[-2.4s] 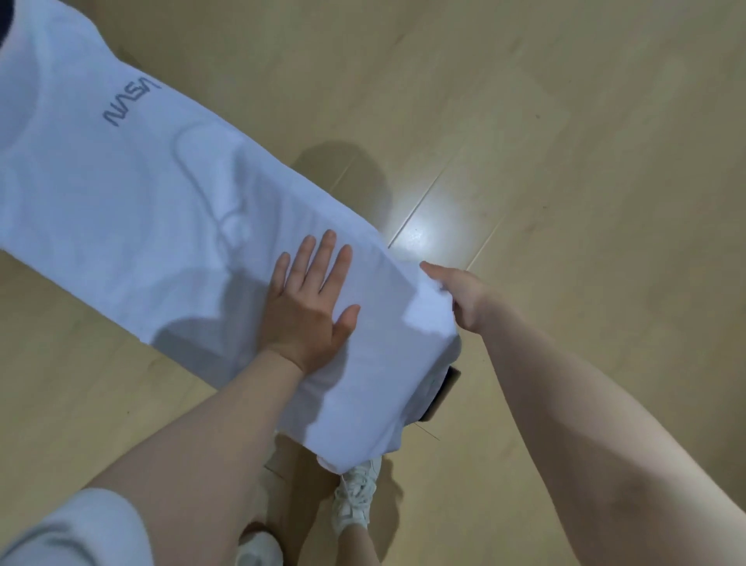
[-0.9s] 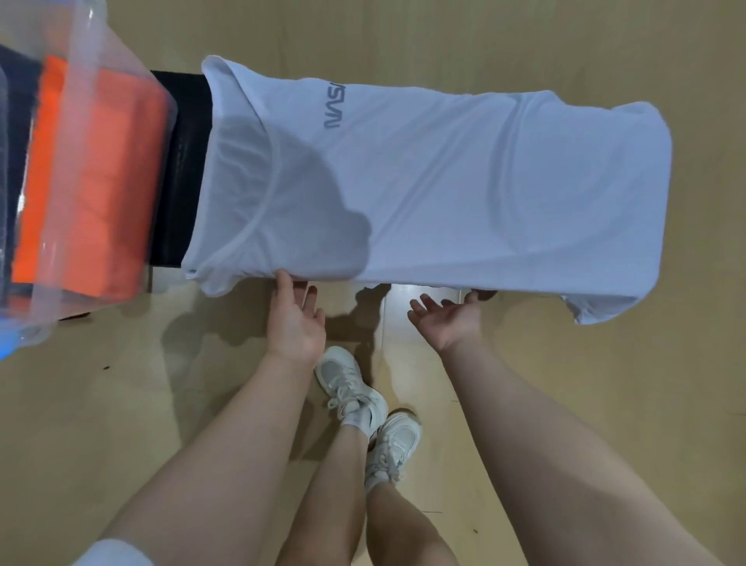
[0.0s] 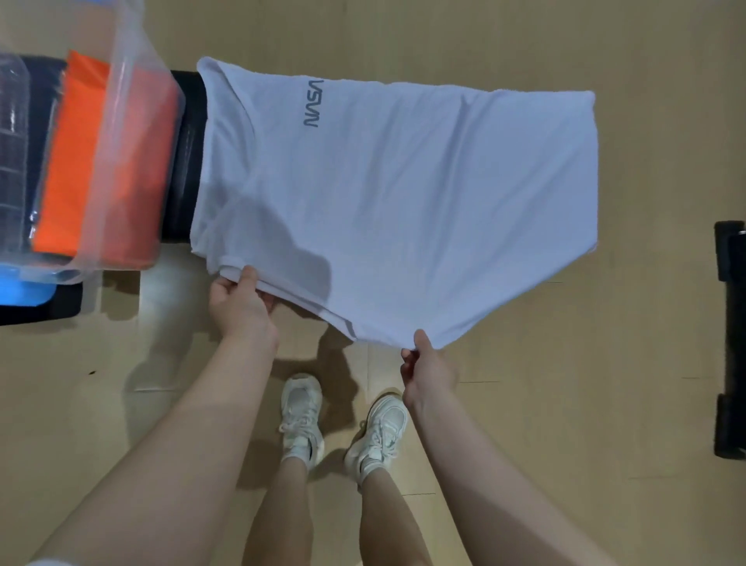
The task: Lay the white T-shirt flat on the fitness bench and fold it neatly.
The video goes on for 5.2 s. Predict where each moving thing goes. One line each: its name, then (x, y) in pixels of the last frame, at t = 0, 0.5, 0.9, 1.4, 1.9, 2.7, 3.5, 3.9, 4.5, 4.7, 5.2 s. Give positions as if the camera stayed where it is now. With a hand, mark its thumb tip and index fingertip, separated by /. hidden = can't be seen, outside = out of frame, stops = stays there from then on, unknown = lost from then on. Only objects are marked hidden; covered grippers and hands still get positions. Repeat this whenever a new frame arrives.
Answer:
white NASA T-shirt: (399, 198) (395, 158) (393, 163) (380, 174) (380, 174) (408, 167) (409, 159) (425, 157) (422, 164) (425, 167) (420, 174)
left hand: (253, 267)/(249, 262) (249, 213)/(230, 196) (188, 197)/(191, 199) (302, 279)/(282, 273) (369, 258)/(371, 253) (386, 177)/(356, 189) (536, 226)/(536, 194) (545, 204)/(531, 201) (526, 202)/(518, 184) (486, 200)/(472, 185) (263, 227)/(264, 248)
right hand: (415, 334)/(419, 344) (360, 247)/(351, 241) (343, 264)/(335, 269) (435, 297)/(428, 293) (455, 265)/(438, 264) (542, 203)/(542, 219) (559, 272)/(565, 265) (613, 218)/(600, 230) (626, 200)/(617, 201) (583, 192)/(569, 191) (371, 216)/(359, 195)

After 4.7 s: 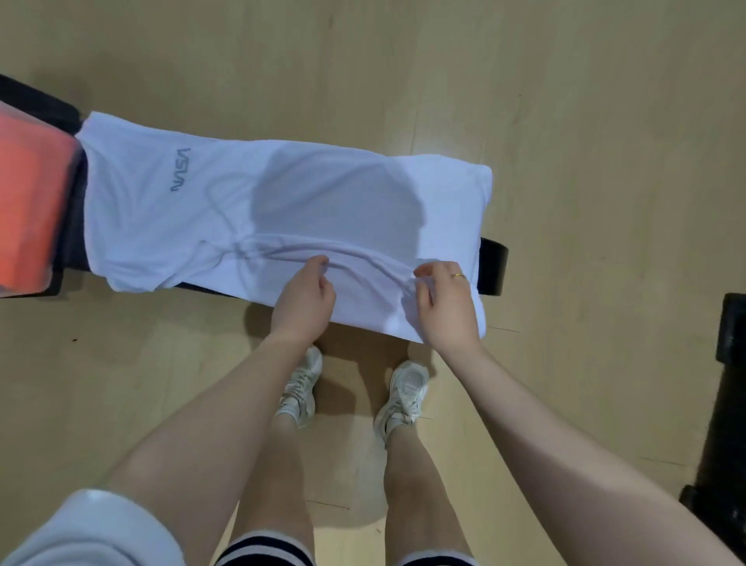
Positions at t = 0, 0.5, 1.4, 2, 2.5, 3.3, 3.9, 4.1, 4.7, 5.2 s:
white NASA T-shirt: (286, 231) (302, 229) (259, 213) (279, 236) (268, 215) (275, 216) (258, 225) (264, 217) (253, 220) (266, 218)
left hand: (324, 276)/(325, 255) (138, 267)/(152, 281) (59, 218)/(67, 220) (258, 141)/(253, 153) (242, 96)/(238, 110) (101, 216)/(96, 230) (90, 256)/(89, 267) (160, 253)/(165, 248) (262, 285)/(271, 281) (336, 329)/(353, 326)
right hand: (423, 281)/(417, 276) (227, 272)/(221, 250) (206, 219)/(223, 212) (307, 157)/(326, 178) (300, 132)/(313, 124) (221, 265)/(226, 255) (234, 276)/(234, 259) (228, 251)/(242, 250) (360, 280)/(366, 267) (466, 299)/(471, 307)

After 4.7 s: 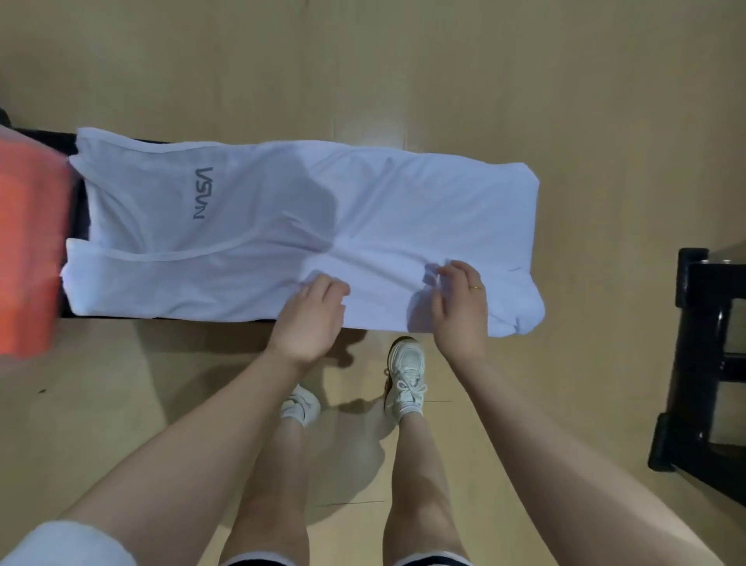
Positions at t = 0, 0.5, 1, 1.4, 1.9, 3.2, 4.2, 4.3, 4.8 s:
white NASA T-shirt: (303, 236) (342, 235) (356, 238) (357, 239) (345, 234) (319, 235) (317, 217) (316, 229) (304, 243)
left hand: (333, 307)/(337, 300) (410, 340)/(426, 334) (452, 311)/(438, 307) (380, 273)/(357, 273) (353, 233)/(336, 233) (282, 119)/(284, 128) (302, 117)/(296, 123) (295, 163)/(298, 163) (378, 211)/(379, 209)
right hand: (438, 288)/(437, 273) (534, 293)/(543, 301) (545, 284)/(533, 287) (539, 257)/(550, 267) (511, 255)/(523, 229) (364, 132)/(361, 138) (398, 147)/(394, 147) (413, 180)/(403, 182) (451, 195)/(437, 190)

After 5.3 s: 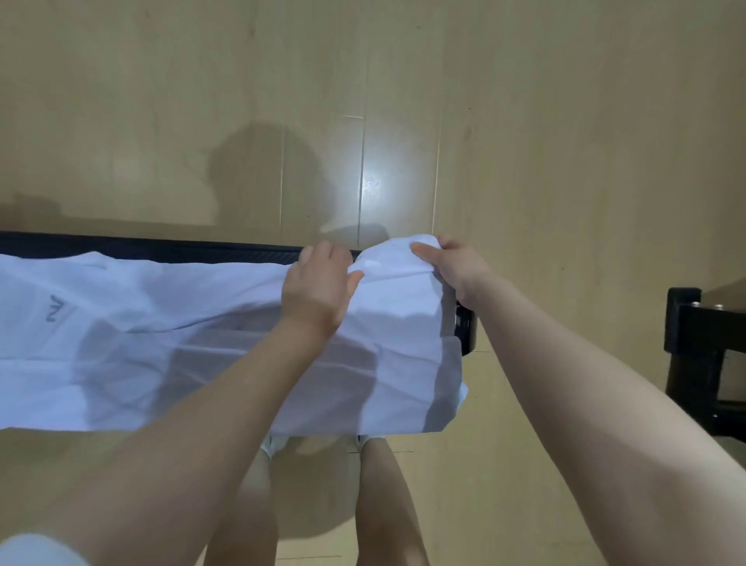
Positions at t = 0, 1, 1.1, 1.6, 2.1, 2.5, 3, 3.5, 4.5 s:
white NASA T-shirt: (204, 344) (204, 354) (207, 351) (216, 345) (211, 350) (201, 352) (211, 355) (191, 349) (184, 352)
left hand: (357, 263)/(343, 261) (362, 289)/(362, 273) (359, 282)/(353, 276) (356, 265)/(347, 270) (251, 334)/(241, 321) (185, 326)/(189, 324) (49, 262)/(42, 263) outside (107, 275)/(99, 286)
right hand: (411, 247)/(413, 253) (446, 276)/(459, 296) (464, 291)/(478, 314) (453, 310)/(469, 323) (349, 327)/(342, 325) (358, 345)/(354, 341) (165, 325)/(153, 299) (140, 286)/(147, 275) (282, 301)/(291, 278)

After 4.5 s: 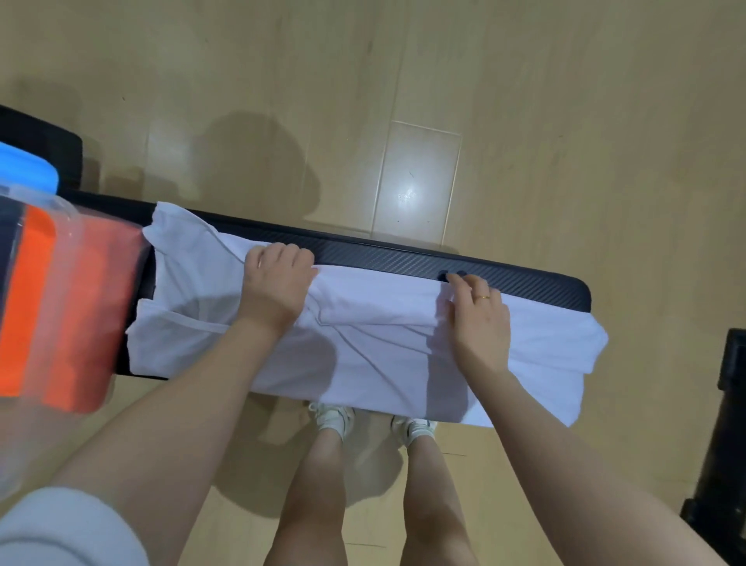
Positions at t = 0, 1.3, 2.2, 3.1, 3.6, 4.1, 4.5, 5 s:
white NASA T-shirt: (361, 336) (353, 334) (353, 358) (353, 346) (344, 359) (357, 362) (327, 375) (312, 396)
left hand: (306, 262)/(293, 271) (449, 344)/(419, 289) (205, 324)/(196, 298) (159, 257)/(176, 255) (162, 280)/(175, 259) (145, 326)/(161, 336) (152, 363)/(129, 369) (30, 398)/(18, 388)
right hand: (453, 302)/(450, 282) (479, 352)/(492, 319) (242, 251)/(248, 222) (237, 271)/(234, 261) (172, 276)/(159, 273) (182, 262)/(187, 262) (181, 262)/(165, 269) (78, 238)/(39, 266)

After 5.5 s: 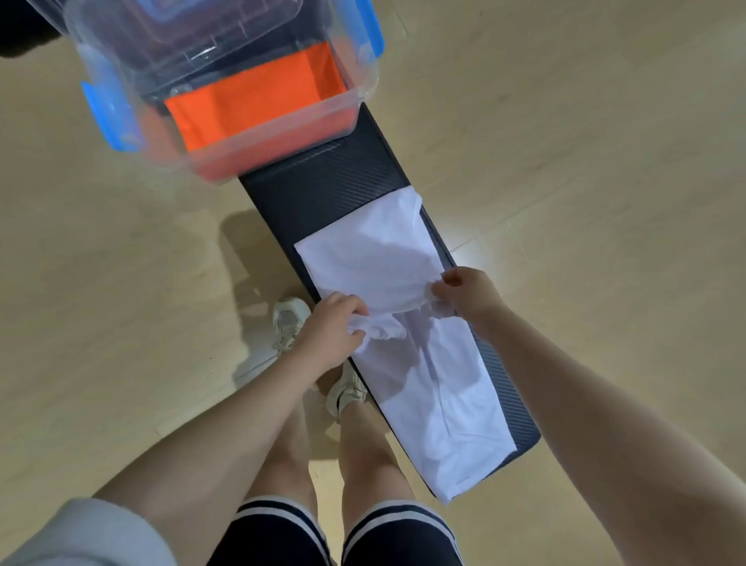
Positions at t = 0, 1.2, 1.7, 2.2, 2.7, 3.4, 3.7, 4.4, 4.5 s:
white NASA T-shirt: (408, 344) (399, 314) (407, 321) (405, 340) (402, 334) (397, 333) (401, 341) stops
left hand: (356, 327)/(364, 316) (370, 212)/(372, 203) (429, 269)/(431, 264) (333, 272)/(330, 275) (336, 277)/(335, 283) (346, 333)/(351, 324) (363, 336)/(355, 346) (393, 336)/(379, 297) (397, 336)/(373, 296)
right hand: (434, 293)/(443, 288) (382, 207)/(381, 206) (417, 233)/(419, 253) (403, 234)/(415, 218) (434, 238)/(430, 244) (427, 282)/(426, 292) (435, 314)/(448, 324) (399, 314)/(398, 277) (389, 317)/(391, 281)

